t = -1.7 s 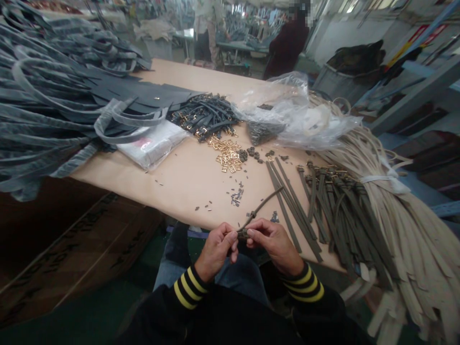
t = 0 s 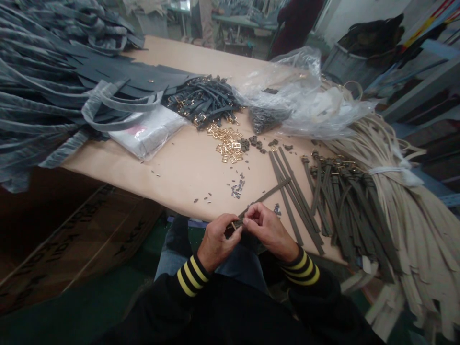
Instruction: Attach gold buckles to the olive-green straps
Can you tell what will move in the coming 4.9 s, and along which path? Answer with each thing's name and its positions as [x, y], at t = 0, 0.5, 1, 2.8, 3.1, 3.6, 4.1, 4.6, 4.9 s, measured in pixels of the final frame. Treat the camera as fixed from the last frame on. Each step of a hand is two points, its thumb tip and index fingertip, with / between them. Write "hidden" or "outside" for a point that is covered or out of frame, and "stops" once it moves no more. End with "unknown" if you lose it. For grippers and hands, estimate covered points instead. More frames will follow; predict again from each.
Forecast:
olive-green strap with buckle: [257, 202] [256, 202] [259, 212] [246, 210] stops
left hand: [240, 229]/[241, 224] [236, 223]/[235, 225] [228, 229]/[227, 230] [222, 222]/[225, 230] [219, 221]/[222, 231] [222, 225]/[223, 232] stops
right hand: [244, 221]/[248, 218] [242, 219]/[243, 217] [240, 226]/[239, 227] [264, 151]/[262, 154] [260, 150]/[259, 151] [261, 152]/[261, 155] [262, 155]/[260, 153] [267, 159]/[264, 160] [267, 162]/[263, 161]

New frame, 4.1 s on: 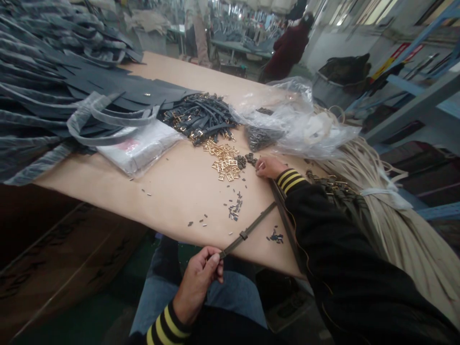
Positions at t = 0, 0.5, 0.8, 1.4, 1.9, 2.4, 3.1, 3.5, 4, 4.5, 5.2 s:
olive-green strap with buckle: [244, 235] [244, 235] [245, 236] [247, 233] [245, 241] [248, 242] [258, 241] [258, 239] [251, 237] [248, 235] [244, 237]
small olive keeper loop: hidden hidden hidden [238, 254] [233, 268] [229, 267] [231, 269] [230, 265] [230, 257] [228, 263] [252, 216]
left hand: [221, 254]/[222, 260] [221, 255]/[222, 260] [222, 256]/[222, 262] [224, 257]/[224, 260] [227, 266]/[231, 270] [225, 266]/[228, 259] [232, 277]/[238, 259] [231, 274]/[234, 267] [230, 262]/[231, 256] [227, 265]/[230, 255] [221, 260]/[223, 256]
right hand: [260, 174]/[258, 171] [265, 178]/[262, 179] [265, 181]/[261, 180] [245, 252]/[236, 255] [236, 264]/[234, 261] [235, 267]/[226, 265] [238, 266]/[238, 266] [238, 263]/[239, 259] [236, 263]/[234, 262] [234, 269]/[222, 259] [254, 226]/[249, 214]

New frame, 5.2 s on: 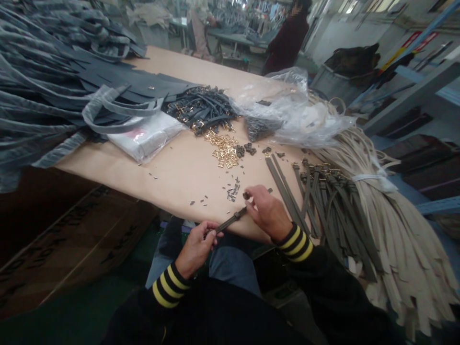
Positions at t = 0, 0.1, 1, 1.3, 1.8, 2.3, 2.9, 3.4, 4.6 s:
olive-green strap with buckle: [239, 215] [238, 217] [233, 256] [231, 257] [232, 253] [231, 248] [234, 248] [225, 258] [232, 252]
small olive keeper loop: [247, 196] [248, 180] hidden hidden hidden hidden hidden hidden hidden
left hand: [218, 233]/[220, 230] [218, 232]/[220, 231] [224, 254]/[226, 258] [225, 253]/[227, 260] [229, 255]/[232, 255] [227, 251]/[231, 241] [229, 260]/[235, 250] [224, 261]/[225, 260] unknown
right hand: [247, 204]/[244, 195] [248, 198]/[249, 182] [237, 258]/[237, 266] [232, 259]/[236, 264] [230, 259]/[234, 264] [228, 258]/[233, 263] [235, 253]/[237, 256] [234, 260]/[234, 262] [239, 261]/[236, 255]

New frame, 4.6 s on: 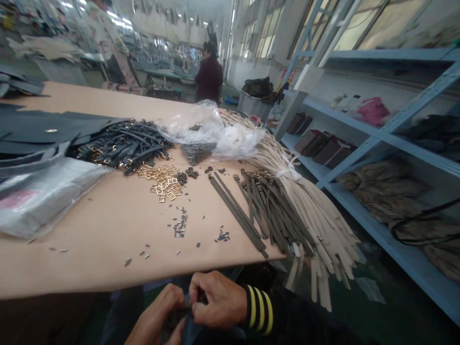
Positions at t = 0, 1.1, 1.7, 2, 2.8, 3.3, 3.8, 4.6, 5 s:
olive-green strap: [238, 208] hidden [177, 308] [174, 309] [190, 304] [182, 325] [181, 327] [190, 294] [186, 301]

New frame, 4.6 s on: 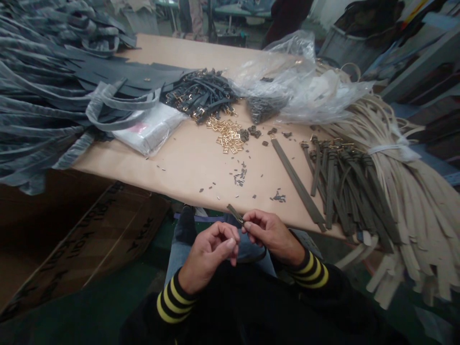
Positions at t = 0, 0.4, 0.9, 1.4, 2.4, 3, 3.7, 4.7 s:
olive-green strap: [246, 223] [243, 226] [246, 229] [249, 235] [283, 199] [290, 204] [271, 204] [270, 190]
small olive keeper loop: hidden hidden hidden hidden hidden hidden [258, 197] [262, 181]
left hand: [233, 237]/[233, 239] [231, 215]/[231, 221] [232, 217]/[231, 222] [232, 211]/[233, 228] [269, 140]/[268, 142] unknown
right hand: [241, 226]/[242, 226] [244, 230]/[245, 231] [248, 234]/[242, 227] [245, 227]/[244, 239] [277, 180]/[271, 192] [281, 180]/[276, 192] [267, 203]/[272, 214] [264, 181]/[263, 192]

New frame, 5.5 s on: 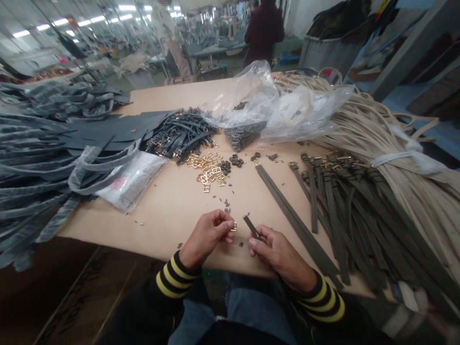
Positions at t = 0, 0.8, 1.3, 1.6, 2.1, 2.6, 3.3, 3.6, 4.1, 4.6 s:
olive-green strap: [261, 241] [252, 277] [252, 286] [248, 300] [254, 299] [250, 302] [243, 315] stops
gold buckle: [234, 227] [230, 283] [232, 300] [228, 296] [238, 317] [236, 313] [227, 300] [236, 306] [244, 312] [241, 311]
small olive keeper loop: [256, 234] [249, 273] [249, 282] [245, 296] [251, 297] [248, 299] hidden hidden hidden hidden
left hand: [237, 221]/[232, 224] [236, 286]/[235, 292] [233, 291]/[232, 309] [228, 286]/[232, 299] [239, 309]/[238, 310] [235, 305]/[230, 314] [224, 294]/[221, 306] [230, 303]/[227, 312] [242, 310]/[243, 319] [234, 307]/[234, 309]
right hand: [247, 240]/[250, 245] [236, 279]/[240, 283] [234, 290]/[238, 293] [226, 307]/[231, 306] [237, 311]/[248, 316] [234, 312]/[240, 320] [242, 313]/[248, 314] [247, 313]/[253, 317] [239, 311]/[241, 299] [245, 312]/[242, 313]

